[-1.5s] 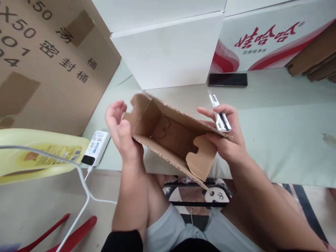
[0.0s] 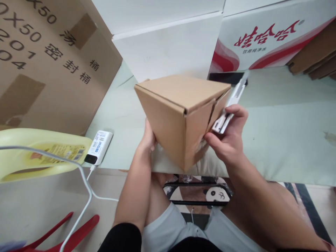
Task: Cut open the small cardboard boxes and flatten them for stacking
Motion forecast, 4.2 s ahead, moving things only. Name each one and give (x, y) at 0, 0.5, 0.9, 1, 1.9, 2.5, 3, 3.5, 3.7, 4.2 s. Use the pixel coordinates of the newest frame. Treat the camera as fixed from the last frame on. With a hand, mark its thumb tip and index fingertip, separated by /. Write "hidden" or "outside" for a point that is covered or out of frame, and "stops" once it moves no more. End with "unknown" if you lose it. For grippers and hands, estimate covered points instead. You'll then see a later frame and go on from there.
small brown cardboard box with torn taped flap: (181, 118) (198, 116) (195, 123) (194, 124) (195, 121) (195, 121) (196, 122) (169, 109) (175, 112) (189, 119)
white utility knife: (232, 104) (239, 102) (220, 102) (217, 102) (233, 131) (227, 134) (243, 150) (237, 107) (228, 112) (246, 103)
left hand: (147, 110)/(162, 116) (170, 119)/(179, 133) (169, 121)/(167, 112) (176, 131)/(179, 118) (201, 142)/(205, 127) (203, 144)/(196, 124) (203, 144)/(195, 121) (147, 116)/(156, 114) (142, 112)/(153, 111) (132, 119)/(155, 121)
right hand: (204, 134)/(222, 113) (216, 123)/(234, 97) (202, 131)/(203, 108) (201, 131)/(200, 109) (220, 127)/(215, 122) (213, 128)/(210, 129) (225, 140)/(221, 149) (226, 110)/(228, 102) (218, 114)/(221, 110) (233, 114)/(240, 102)

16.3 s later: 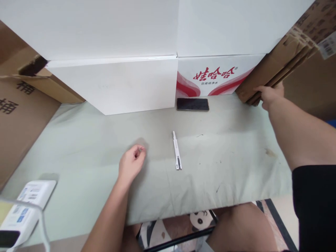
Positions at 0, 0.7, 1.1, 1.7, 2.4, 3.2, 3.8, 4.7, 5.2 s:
small brown cardboard box with torn taped flap: (286, 72) (313, 85) (313, 85) hidden hidden hidden hidden hidden hidden
small brown cardboard box with shiny tape patch: (57, 83) (57, 83) (57, 83) (54, 81) (152, 174) (132, 202) (145, 204) (144, 173) (147, 173)
left hand: (144, 151)/(144, 153) (127, 154)/(128, 158) (89, 163)/(92, 168) (74, 163)/(74, 170) (25, 177)/(43, 161) (46, 187)/(95, 175) (66, 192)/(99, 167) (106, 176)/(91, 157) (81, 214)/(86, 186)
right hand: (253, 88)/(259, 78) (222, 138)/(220, 133) (132, 146)/(132, 142) (53, 100)/(47, 96) (164, 170)/(171, 175) (171, 230)/(172, 236) (183, 238)/(172, 197) (188, 184)/(187, 164) (176, 175)/(189, 133)

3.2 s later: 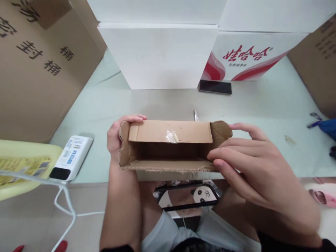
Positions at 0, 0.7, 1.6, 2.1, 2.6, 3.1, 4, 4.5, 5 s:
small brown cardboard box with shiny tape patch: (173, 145) (181, 152) (177, 130) (180, 131) (180, 130) (182, 130) (173, 120) (193, 98) (183, 132)
left hand: (115, 116)/(141, 122) (128, 123)/(144, 117) (151, 124)/(137, 109) (140, 141)/(134, 129) (158, 132)/(157, 131) (151, 130)/(152, 125) (157, 145)/(148, 119) (163, 122)/(173, 124) (160, 133)/(159, 133)
right hand: (216, 157)/(212, 165) (215, 175)/(207, 145) (226, 132)/(226, 118) (207, 134)/(222, 99) (207, 131)/(202, 121) (209, 136)/(208, 114) (220, 123)/(211, 105) (217, 130)/(212, 102) (209, 142)/(197, 121)

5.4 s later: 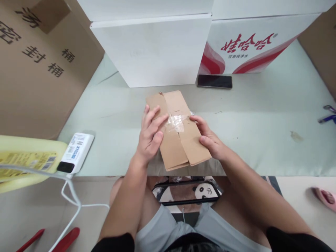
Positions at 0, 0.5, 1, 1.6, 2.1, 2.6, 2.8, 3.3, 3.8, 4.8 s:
white utility knife: hidden hidden hidden hidden hidden (199, 122) (200, 122) (213, 122) (210, 139) (198, 141)
small brown cardboard box with shiny tape patch: (177, 130) (178, 130) (179, 128) (179, 129) (179, 128) (178, 129) (180, 128) (182, 133) (182, 137) (179, 136)
left hand: (160, 133)/(164, 116) (160, 131)/(169, 117) (161, 129)/(171, 116) (161, 128)/(170, 115) (160, 127)/(169, 116) (159, 128)/(168, 116) (160, 128)/(169, 116) (163, 136)/(171, 122) (168, 144)/(174, 127) (167, 146)/(176, 134)
right hand: (198, 140)/(187, 120) (198, 138)/(188, 119) (199, 134)/(189, 113) (199, 134)/(189, 113) (200, 134)/(190, 115) (198, 140)/(196, 133) (203, 138)/(201, 135) (227, 131)/(220, 125) (231, 152)/(220, 144) (209, 153)/(198, 145)

